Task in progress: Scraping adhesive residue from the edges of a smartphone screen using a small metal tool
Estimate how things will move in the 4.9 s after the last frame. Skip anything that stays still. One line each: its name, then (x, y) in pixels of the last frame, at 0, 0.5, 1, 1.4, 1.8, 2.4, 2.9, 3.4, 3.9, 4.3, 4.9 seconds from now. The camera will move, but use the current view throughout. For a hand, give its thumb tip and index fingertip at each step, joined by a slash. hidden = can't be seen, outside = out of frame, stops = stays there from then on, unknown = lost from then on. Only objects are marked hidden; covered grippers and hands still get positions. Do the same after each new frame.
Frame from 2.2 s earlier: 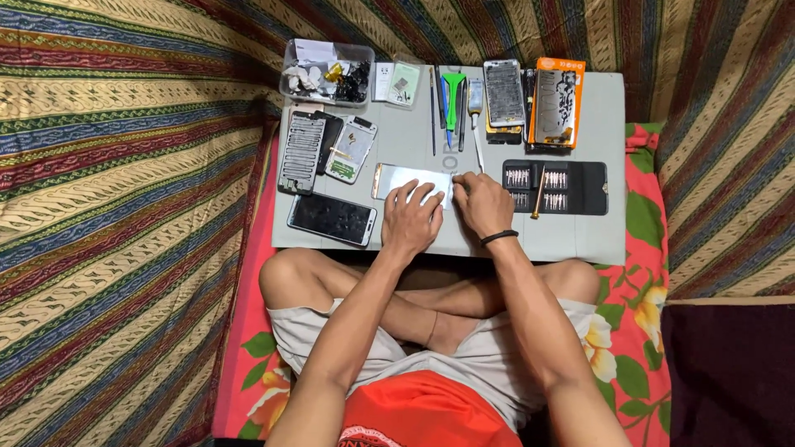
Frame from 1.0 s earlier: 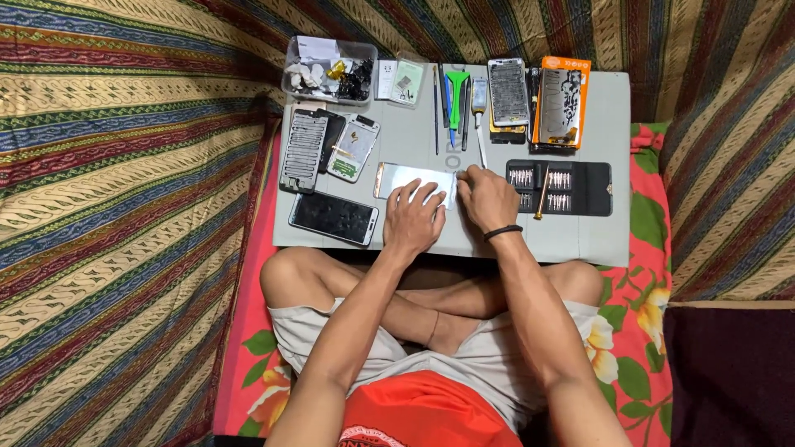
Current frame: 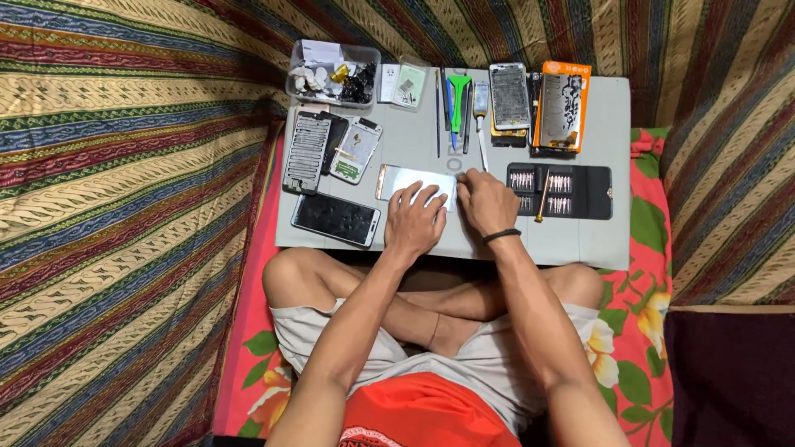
small metal scraping tool: (462, 180) (462, 181) (475, 195) (479, 201) (487, 183) (484, 185) (481, 188) stops
left hand: (444, 207)/(446, 197) (444, 206)/(446, 195) (441, 206)/(444, 192) (441, 207)/(435, 184) (440, 205)/(437, 187) (436, 203)/(436, 198) (440, 205)/(439, 188) stops
right hand: (464, 186)/(467, 185) (464, 190)/(467, 189) (472, 199)/(471, 185) (473, 200)/(474, 183) (490, 192)/(491, 160) (464, 183)/(464, 175) (460, 186)/(459, 184) stops

